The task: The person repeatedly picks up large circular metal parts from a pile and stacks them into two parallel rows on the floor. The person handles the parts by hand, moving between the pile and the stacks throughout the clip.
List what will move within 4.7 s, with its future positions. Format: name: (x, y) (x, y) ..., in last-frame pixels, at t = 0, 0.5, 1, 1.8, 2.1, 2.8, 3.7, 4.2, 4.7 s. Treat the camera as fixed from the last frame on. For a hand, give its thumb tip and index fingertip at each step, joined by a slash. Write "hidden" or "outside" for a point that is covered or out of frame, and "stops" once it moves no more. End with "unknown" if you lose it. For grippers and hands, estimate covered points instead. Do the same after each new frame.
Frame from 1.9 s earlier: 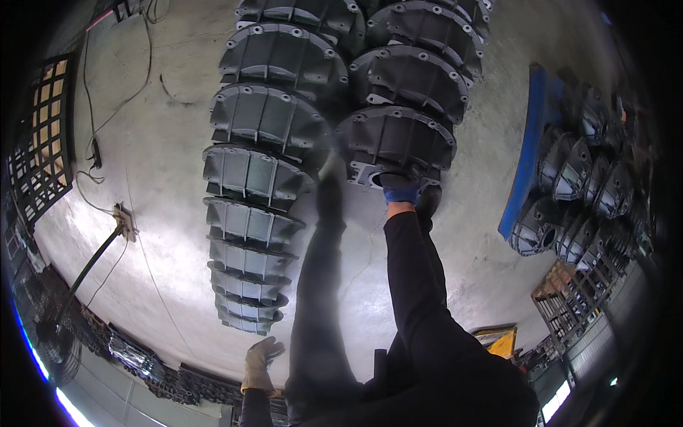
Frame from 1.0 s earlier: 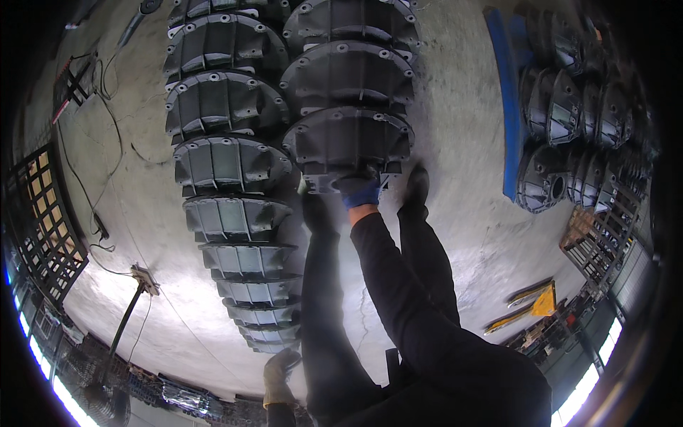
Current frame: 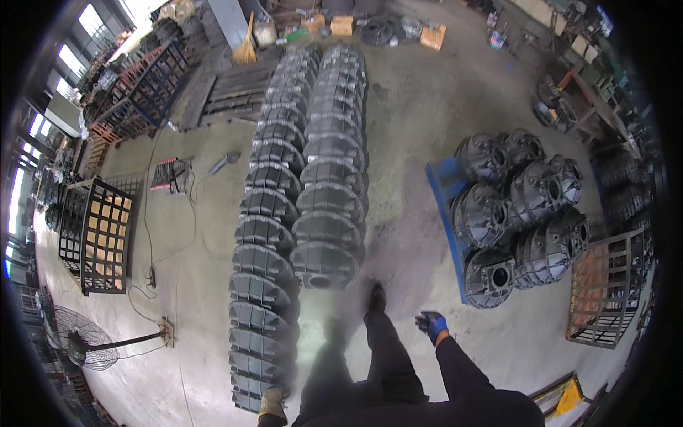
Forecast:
left hand: (285, 386)/(283, 384) (301, 347)/(302, 345) (308, 363)/(308, 360) (356, 355)/(356, 350) (350, 350)/(351, 349) (348, 344)/(346, 344) (477, 220)/(473, 221) (492, 211)/(488, 213) (482, 205)/(483, 211)
right hand: (424, 313)/(420, 312) (424, 393)/(422, 393) (449, 387)/(444, 383) (429, 409)/(428, 406) (435, 410)/(434, 405) (448, 408)/(446, 404) (505, 316)/(499, 314) (480, 288)/(477, 287) (482, 282)/(480, 283)

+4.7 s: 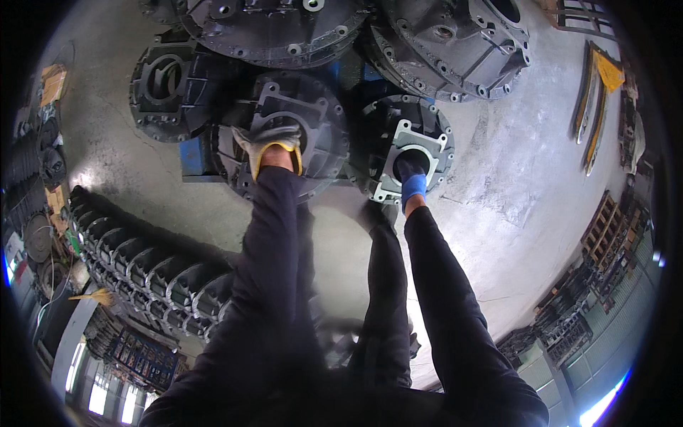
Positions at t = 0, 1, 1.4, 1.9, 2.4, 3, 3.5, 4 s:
dark gray ribbed metal housing: (283, 133) (285, 323) (332, 377) (360, 369) (345, 333) (319, 321) (318, 319) (316, 326)
dark gray ribbed metal housing: (403, 149) (428, 164) (487, 219) (455, 273) (385, 331) (368, 339) (365, 341) (366, 356)
left hand: (262, 123)/(276, 111) (286, 349)/(278, 335) (332, 390)/(331, 380) (369, 370)/(362, 364) (354, 333)/(351, 324) (337, 315)/(329, 306) (337, 310)/(331, 304) (363, 354)/(360, 342)
right hand: (400, 161)/(399, 159) (443, 149)/(438, 148) (505, 190)/(492, 185) (482, 238)/(467, 232) (413, 306)/(401, 298) (391, 314)/(386, 307) (389, 315)/(383, 309) (390, 323)/(382, 316)

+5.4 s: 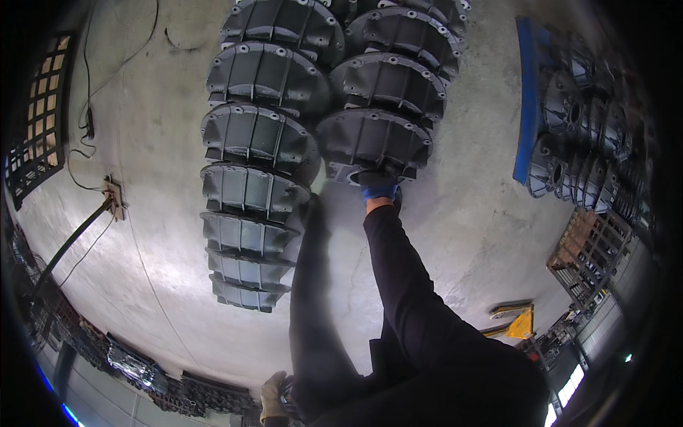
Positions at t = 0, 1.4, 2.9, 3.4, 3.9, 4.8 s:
left hand: (280, 375)/(286, 375) (291, 320)/(295, 314) (457, 185)/(466, 160) (479, 183)/(485, 158) (524, 139)/(513, 123) (558, 43)/(554, 48)
right hand: (389, 159)/(384, 150) (438, 322)/(433, 318) (489, 299)/(490, 289) (499, 279)/(497, 275) (562, 226)/(556, 220) (524, 246)/(522, 238)

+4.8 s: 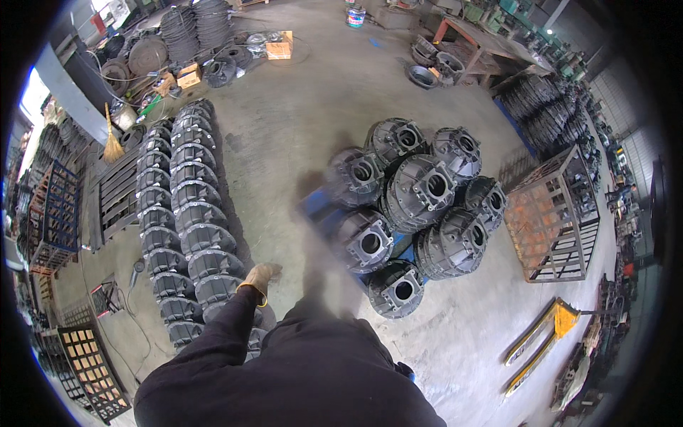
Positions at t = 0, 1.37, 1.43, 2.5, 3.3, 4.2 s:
left hand: (274, 272)/(280, 270) (278, 280)/(282, 280) (278, 280)/(281, 282) (286, 293)/(288, 295) (286, 285)/(289, 287) (347, 244)/(356, 246)
right hand: (389, 371)/(392, 363) (399, 352)/(393, 349) (402, 350)/(397, 347) (386, 364)/(387, 357) (387, 369)/(384, 365) (395, 321)/(392, 320)

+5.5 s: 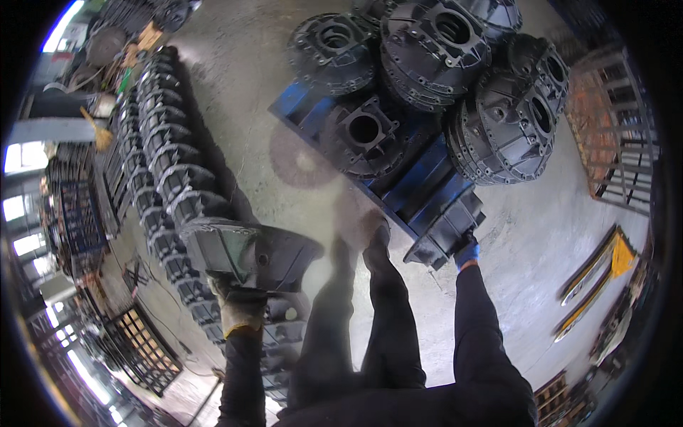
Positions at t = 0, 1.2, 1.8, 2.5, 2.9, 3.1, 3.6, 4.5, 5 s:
dark gray ribbed metal housing: (251, 256) (290, 400) (294, 357) (288, 346) (286, 350) (286, 350) (285, 349) (288, 344) (290, 339)
dark gray ribbed metal housing: (445, 226) (403, 333) (356, 365) (356, 364) (338, 378) (331, 381) (333, 368) stops
left hand: (260, 289)/(236, 267) (284, 407)/(284, 396) (289, 360)/(295, 350) (291, 348)/(296, 339) (301, 393)/(305, 390) (299, 410)/(304, 407) (298, 359)/(296, 356) (300, 353)/(299, 347) (302, 349)/(301, 343)
right hand: (469, 229)/(463, 228) (420, 332)/(411, 323) (365, 364)/(360, 357) (366, 362)/(362, 357) (350, 379)/(344, 371) (342, 380)/(336, 374) (346, 367)/(341, 360) (352, 366)/(348, 358) (352, 366)/(350, 358)

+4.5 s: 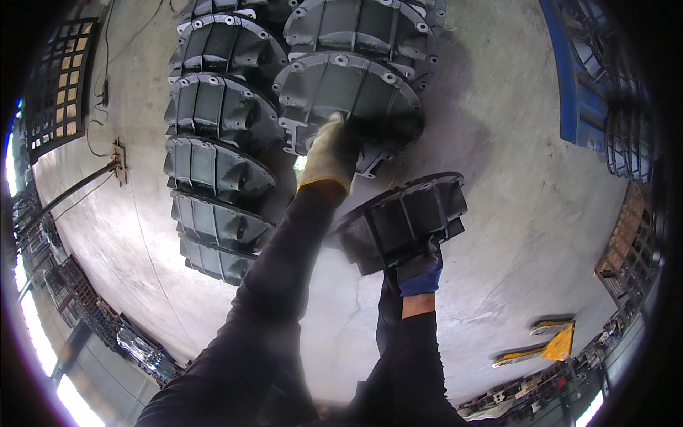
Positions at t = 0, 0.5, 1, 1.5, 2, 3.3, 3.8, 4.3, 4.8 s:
dark gray ribbed metal housing: (399, 222) (398, 220) (397, 221) (395, 219) (376, 215) (334, 162) (330, 169) stops
left hand: (357, 141)/(358, 129) (351, 144)/(356, 131) (343, 145)/(354, 136) (349, 143)/(349, 130) (278, 229)/(279, 223) (267, 215)/(266, 224) (266, 251)/(272, 251) (222, 333)/(228, 329) (271, 378)/(284, 364)
right hand: (433, 236)/(421, 219) (431, 238)/(418, 222) (427, 242)/(415, 228) (425, 239)/(413, 225) (413, 231)/(403, 215) (376, 181)/(355, 171) (413, 245)/(390, 241) (470, 360)/(462, 353) (520, 344)/(514, 333)

